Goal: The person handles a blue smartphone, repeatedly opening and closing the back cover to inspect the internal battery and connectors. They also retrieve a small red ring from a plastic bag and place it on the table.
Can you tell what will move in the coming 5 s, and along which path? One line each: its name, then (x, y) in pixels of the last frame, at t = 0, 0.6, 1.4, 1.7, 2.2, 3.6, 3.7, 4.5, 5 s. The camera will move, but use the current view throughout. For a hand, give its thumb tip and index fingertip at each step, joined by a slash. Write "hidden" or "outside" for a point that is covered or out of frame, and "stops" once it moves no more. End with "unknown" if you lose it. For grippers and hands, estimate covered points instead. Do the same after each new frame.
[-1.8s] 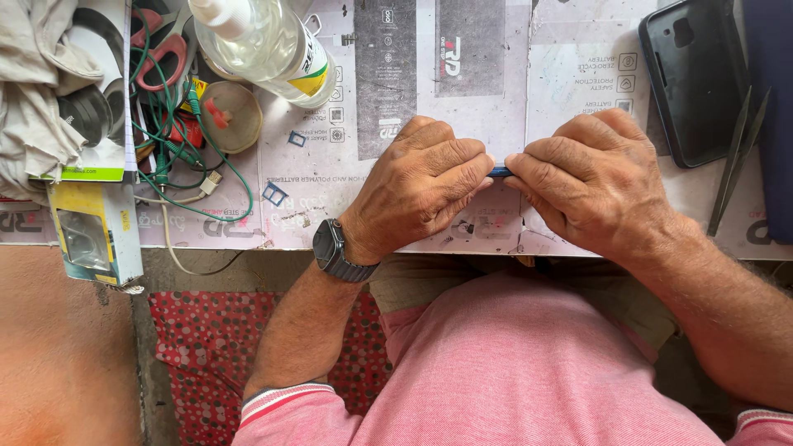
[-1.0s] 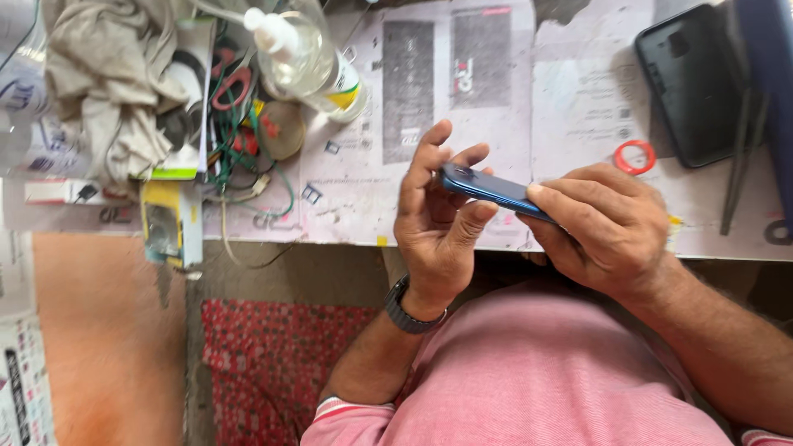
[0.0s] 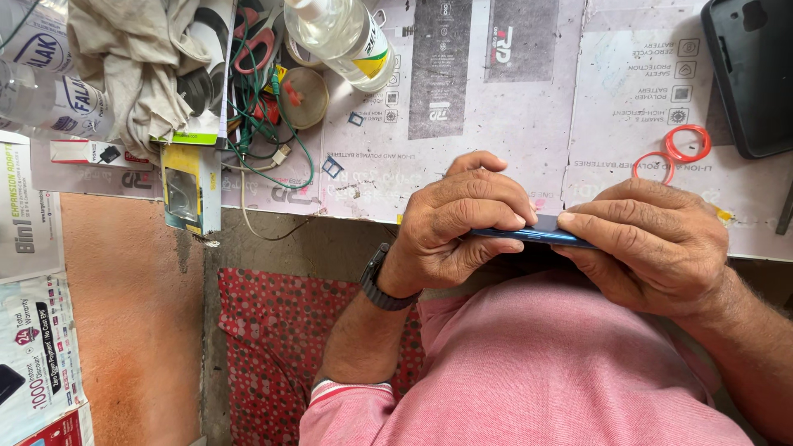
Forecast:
blue smartphone: (545, 232) (542, 233) (548, 240) (540, 237) (551, 242) (573, 175) (577, 178) (600, 192) (601, 191)
blue phone back cover: (545, 238) (542, 239) (548, 247) (540, 249) (551, 252) (573, 178) (576, 179) (600, 193) (601, 193)
left hand: (523, 254)/(518, 223) (523, 258)/(510, 225) (532, 265)/(528, 240) (536, 272)/(494, 241) (539, 269)/(528, 248) (541, 187)/(544, 161) (547, 193)/(553, 165) (586, 209)/(592, 170) (588, 206)/(593, 173)
right hand: (550, 242)/(568, 217) (552, 245)/(567, 219) (550, 250)/(563, 227) (551, 251)/(561, 228) (552, 253)/(564, 232) (590, 187)/(602, 161) (591, 192)/(605, 165) (596, 207)/(608, 174) (592, 205)/(607, 177)

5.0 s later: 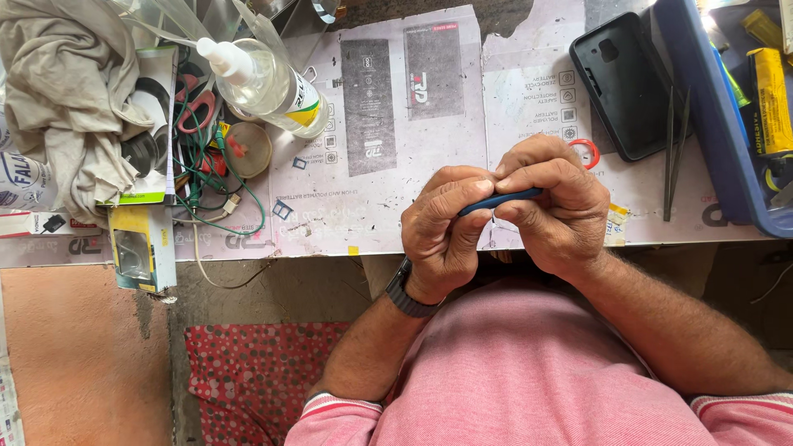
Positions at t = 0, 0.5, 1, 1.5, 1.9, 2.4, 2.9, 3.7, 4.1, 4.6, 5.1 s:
blue smartphone: (499, 201) (479, 178) (462, 201) (440, 191) (455, 200) (449, 172) (494, 194) (490, 164) (486, 178) (502, 169) (495, 162)
blue phone back cover: (499, 202) (479, 178) (462, 201) (440, 191) (455, 200) (449, 172) (494, 194) (491, 166) (487, 179) (502, 170) (495, 162)
left hand: (489, 214)/(487, 187) (445, 168)/(454, 160) (437, 191)/(458, 131) (473, 191)/(452, 140) (471, 202)/(460, 147) (387, 167)/(394, 123) (424, 222)/(461, 195) (454, 209)/(484, 166) (470, 207)/(482, 169) (489, 185)/(487, 158) (473, 178)/(474, 151)
right hand: (497, 213)/(505, 189) (503, 178)/(491, 163) (478, 207)/(484, 171) (483, 224)/(478, 180) (500, 188)/(522, 111) (507, 199)/(504, 150) (544, 177)/(542, 141) (496, 189)/(530, 118) (513, 181)/(511, 148) (500, 180)/(505, 155) (507, 175)/(511, 153)

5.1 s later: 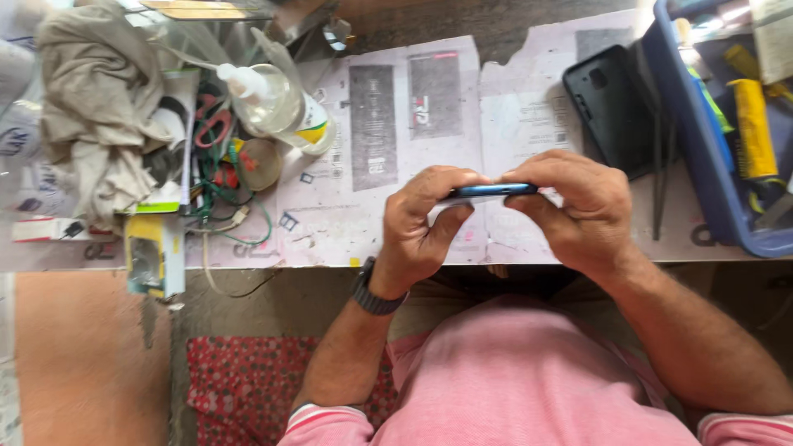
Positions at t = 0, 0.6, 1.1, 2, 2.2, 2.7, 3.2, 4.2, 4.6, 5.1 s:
blue smartphone: (492, 191) (492, 199) (507, 171) (481, 212) (488, 197) (492, 193) (468, 191) (482, 174) (482, 174) (477, 158)
blue phone back cover: (492, 191) (492, 199) (507, 171) (481, 212) (488, 197) (492, 193) (469, 191) (484, 175) (488, 175) (481, 159)
left hand: (471, 205)/(473, 181) (488, 206)/(483, 186) (444, 220)/(412, 143) (484, 216)/(482, 204) (493, 216)/(486, 197) (470, 217)/(496, 171) (451, 192)/(487, 176) (466, 199)/(489, 168) (472, 199)/(489, 164) (477, 203)/(469, 147)
right hand: (504, 203)/(507, 183) (492, 207)/(503, 189) (559, 169)/(565, 161) (484, 215)/(480, 178) (500, 200)/(497, 178) (518, 183)/(504, 166) (480, 184)/(487, 146) (481, 192)/(505, 158) (484, 200)/(515, 164) (479, 193)/(495, 133)

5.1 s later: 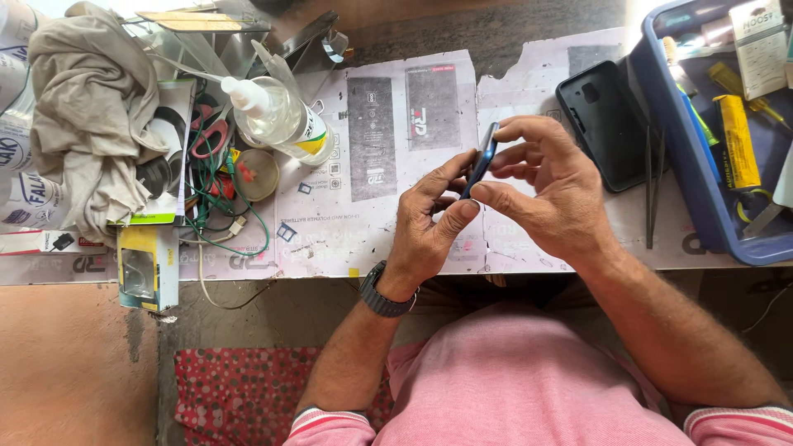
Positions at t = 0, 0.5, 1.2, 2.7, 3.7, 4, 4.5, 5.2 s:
blue smartphone: (478, 162) (549, 165) (657, 158) (607, 188) (457, 154) (442, 148) (458, 175) (460, 187)
blue phone back cover: (482, 164) hidden hidden hidden (517, 160) (614, 171) (481, 175) (470, 177)
left hand: (478, 207)/(469, 151) (554, 215)/(545, 145) (606, 226)/(649, 155) (583, 252)/(590, 142) (437, 156)/(459, 117) (400, 149)/(444, 107) (409, 149)/(476, 130) (409, 161)/(464, 114)
right hand: (480, 196)/(496, 138) (566, 203)/(608, 146) (708, 189)/(767, 105) (636, 219)/(740, 114) (519, 159)/(557, 110) (620, 168)/(654, 85) (461, 179)/(475, 124) (444, 182)/(464, 131)

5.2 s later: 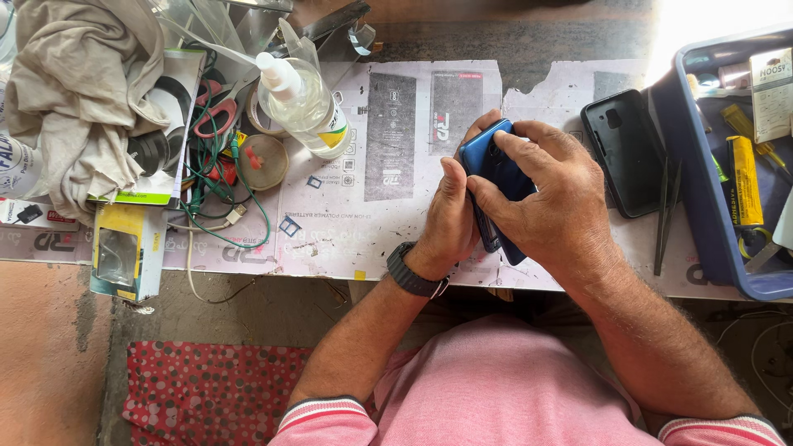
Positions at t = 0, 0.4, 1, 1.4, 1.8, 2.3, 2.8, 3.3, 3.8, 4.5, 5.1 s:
blue smartphone: (484, 192) (488, 192) (489, 193) (488, 191) (492, 193) (511, 204) (505, 211) (499, 211) (493, 206) (522, 213) (534, 218)
blue phone back cover: (499, 183) (501, 182) (494, 189) (488, 191) (492, 193) (511, 204) (505, 211) (499, 211) (493, 206) (522, 213) (534, 218)
left hand: (439, 160)/(493, 118) (444, 161)/(495, 118) (474, 168)/(494, 125) (479, 175)/(495, 129) (478, 175)/(493, 130) (500, 185)/(514, 162) (486, 177)/(496, 179) (467, 165)/(486, 169) (466, 158)/(482, 165) (503, 172)/(474, 199) (523, 192)/(510, 217)
right hand: (472, 185)/(499, 135) (473, 187)/(500, 139) (478, 196)/(496, 143) (481, 192)/(492, 148) (488, 195)/(495, 154) (532, 169)/(529, 155) (531, 176)/(520, 166) (510, 175)/(508, 175) (505, 180)/(503, 178) (543, 174)/(526, 171) (550, 170)/(533, 173)

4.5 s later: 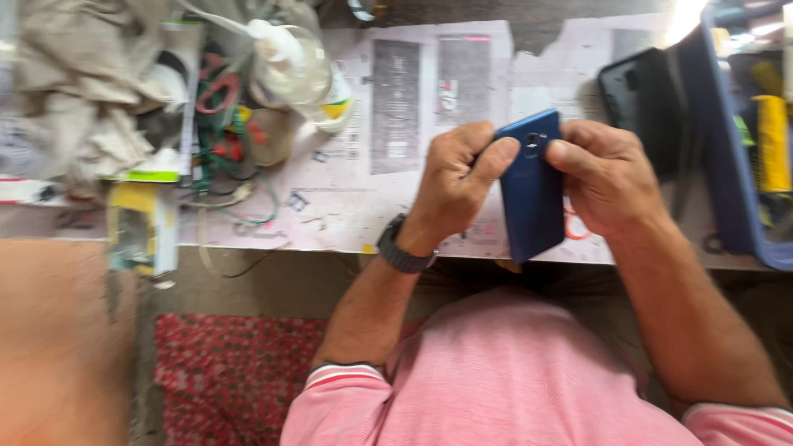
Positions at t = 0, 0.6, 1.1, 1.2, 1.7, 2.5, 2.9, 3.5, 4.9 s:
blue smartphone: (530, 186) (544, 191) (532, 204) (530, 206) (539, 218) (527, 171) (530, 169) (517, 124) (513, 113)
blue phone back cover: (530, 186) (544, 191) (532, 204) (530, 206) (539, 218) (527, 171) (530, 169) (517, 124) (513, 113)
left hand: (509, 143)/(479, 172) (530, 163)/(518, 191) (496, 142)/(472, 179) (500, 146)/(473, 181) (517, 163)/(479, 191) (507, 144)/(515, 159) (523, 173)/(531, 183) (532, 171)/(539, 187) (510, 149)/(530, 166)
right hand: (554, 145)/(536, 142) (563, 140)/(545, 144) (549, 160)/(530, 156) (550, 163)/(530, 160) (549, 138)/(543, 173) (557, 148)/(539, 166) (565, 143)/(544, 166) (563, 150)/(541, 166) (554, 180)/(534, 149)

